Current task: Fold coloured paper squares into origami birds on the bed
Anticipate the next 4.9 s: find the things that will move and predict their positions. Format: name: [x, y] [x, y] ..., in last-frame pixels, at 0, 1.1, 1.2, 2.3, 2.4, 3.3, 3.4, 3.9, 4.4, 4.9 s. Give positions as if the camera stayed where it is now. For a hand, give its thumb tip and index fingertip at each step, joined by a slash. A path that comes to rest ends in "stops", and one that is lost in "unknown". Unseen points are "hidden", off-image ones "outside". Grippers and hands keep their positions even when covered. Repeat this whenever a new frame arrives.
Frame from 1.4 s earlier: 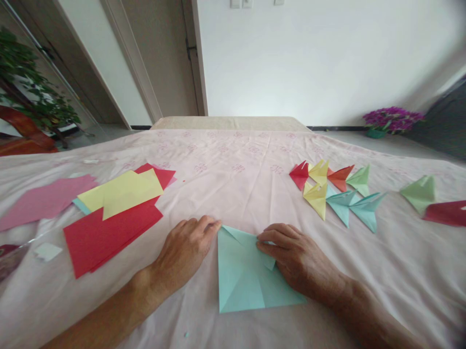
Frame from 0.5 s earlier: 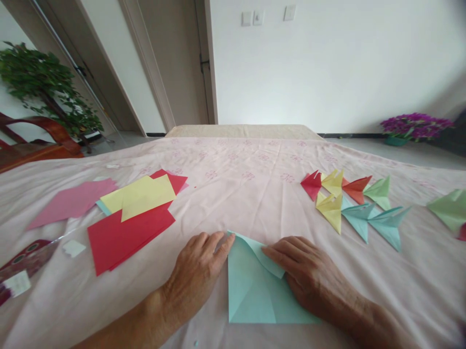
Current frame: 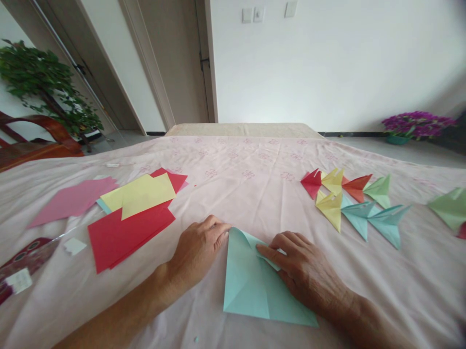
left hand: [225, 233]/[232, 230] [230, 225]/[232, 229] [230, 226]/[231, 231] [221, 248]/[236, 231] [220, 248]/[236, 231] [225, 239]/[238, 223] [225, 238]/[238, 223] [226, 236]/[238, 224] [226, 235]/[237, 224] [225, 231]/[236, 224]
right hand: [278, 260]/[257, 251] [281, 255]/[258, 250] [281, 257]/[257, 250] [283, 257]/[259, 251] [284, 257]/[258, 249] [282, 258]/[260, 246] [282, 258]/[259, 246] [288, 269]/[254, 251] [261, 280]/[258, 266] [269, 253]/[249, 233]

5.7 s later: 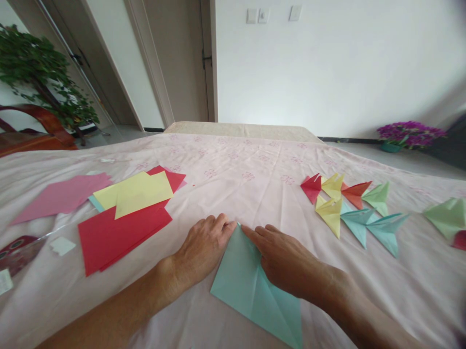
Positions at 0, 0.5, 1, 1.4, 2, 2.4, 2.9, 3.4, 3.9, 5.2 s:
light blue paper square: [256, 279] [255, 281] [257, 281] [260, 280] [264, 277] [264, 279] [264, 277] [262, 278] [262, 279] [268, 279]
left hand: [225, 235]/[236, 227] [225, 235]/[239, 221] [226, 234]/[237, 226] [224, 233]/[237, 225] [222, 234]/[238, 225] [223, 233]/[236, 225] [226, 233]/[238, 226] [225, 231]/[237, 225] [249, 251]/[252, 228] [227, 229]/[232, 212]
right hand: [269, 254]/[243, 240] [265, 254]/[240, 232] [297, 288]/[259, 248] [283, 269]/[265, 260] [285, 269]/[269, 256] [285, 279]/[271, 262] [286, 268]/[257, 248] [281, 260]/[257, 242] [276, 261]/[255, 243] [320, 288]/[288, 258]

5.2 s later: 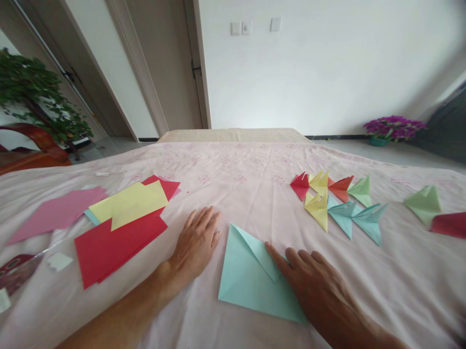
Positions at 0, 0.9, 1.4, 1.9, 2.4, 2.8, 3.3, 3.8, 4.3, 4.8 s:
light blue paper square: [258, 274] [251, 273] [252, 274] [252, 274] [249, 278] [248, 278] [247, 278] [247, 277] [257, 277] [261, 277]
left hand: [220, 231]/[224, 215] [237, 265]/[245, 243] [230, 248]/[234, 228] [228, 248]/[232, 227] [228, 245]/[232, 225] [227, 245]/[231, 226] [222, 238]/[229, 229] [224, 237]/[237, 228] [235, 251]/[246, 235] [238, 254]/[249, 238]
right hand: [307, 279]/[274, 252] [273, 278]/[256, 252] [284, 264]/[261, 251] [256, 242]/[249, 246] [249, 236]/[234, 228] [248, 238]/[234, 229] [247, 235]/[230, 225] [251, 233]/[237, 218] [271, 246]/[262, 228] [279, 247]/[280, 253]

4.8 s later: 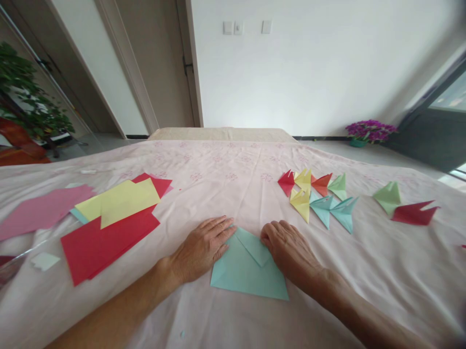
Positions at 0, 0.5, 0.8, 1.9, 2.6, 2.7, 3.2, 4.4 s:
light blue paper square: [249, 265] [253, 262] [250, 239] [247, 227] [239, 224] [241, 223] [240, 224] [222, 259]
left hand: [228, 245]/[239, 230] [229, 247]/[239, 230] [228, 248]/[236, 231] [225, 235]/[232, 230] [215, 227]/[220, 221] [213, 225]/[219, 221] [213, 228]/[217, 225] [203, 236]/[205, 209]
right hand: [266, 237]/[267, 243] [258, 237]/[262, 238] [254, 214]/[246, 208] [262, 246]/[253, 246] [248, 224]/[251, 232] [249, 223]/[254, 232] [248, 223]/[253, 230] [247, 266]/[235, 249]

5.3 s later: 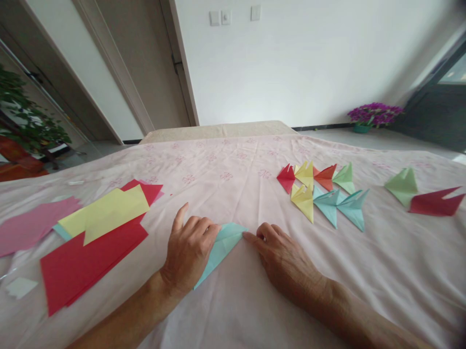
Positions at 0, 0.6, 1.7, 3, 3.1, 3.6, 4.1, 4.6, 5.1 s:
light blue paper square: [219, 247] [219, 249] [218, 251] [211, 248] [211, 248] [211, 246] [209, 243] stops
left hand: [215, 232]/[220, 232] [211, 242]/[217, 246] [214, 239]/[231, 235] [210, 231]/[229, 232] [209, 230]/[229, 232] [208, 228]/[228, 231] [202, 225]/[222, 225] [200, 224]/[215, 223] [207, 227]/[216, 225]
right hand: [264, 249]/[248, 246] [264, 249]/[248, 243] [268, 249]/[251, 242] [264, 248]/[249, 243] [264, 248]/[249, 243] [265, 247]/[248, 239] [262, 244]/[244, 232] stops

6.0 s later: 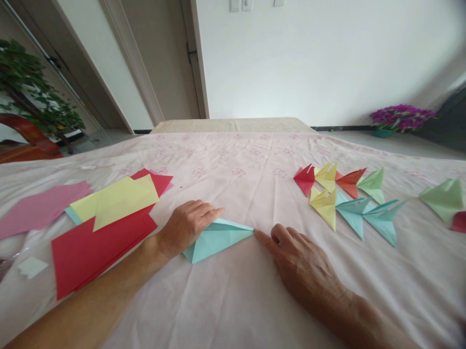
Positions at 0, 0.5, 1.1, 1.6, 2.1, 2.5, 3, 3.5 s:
left hand: [210, 215]/[224, 210] [212, 220]/[226, 218] [210, 222]/[218, 223] [207, 224]/[212, 229] [215, 236]/[216, 230] [213, 233]/[221, 220] [212, 232]/[224, 221] [212, 234]/[225, 229]

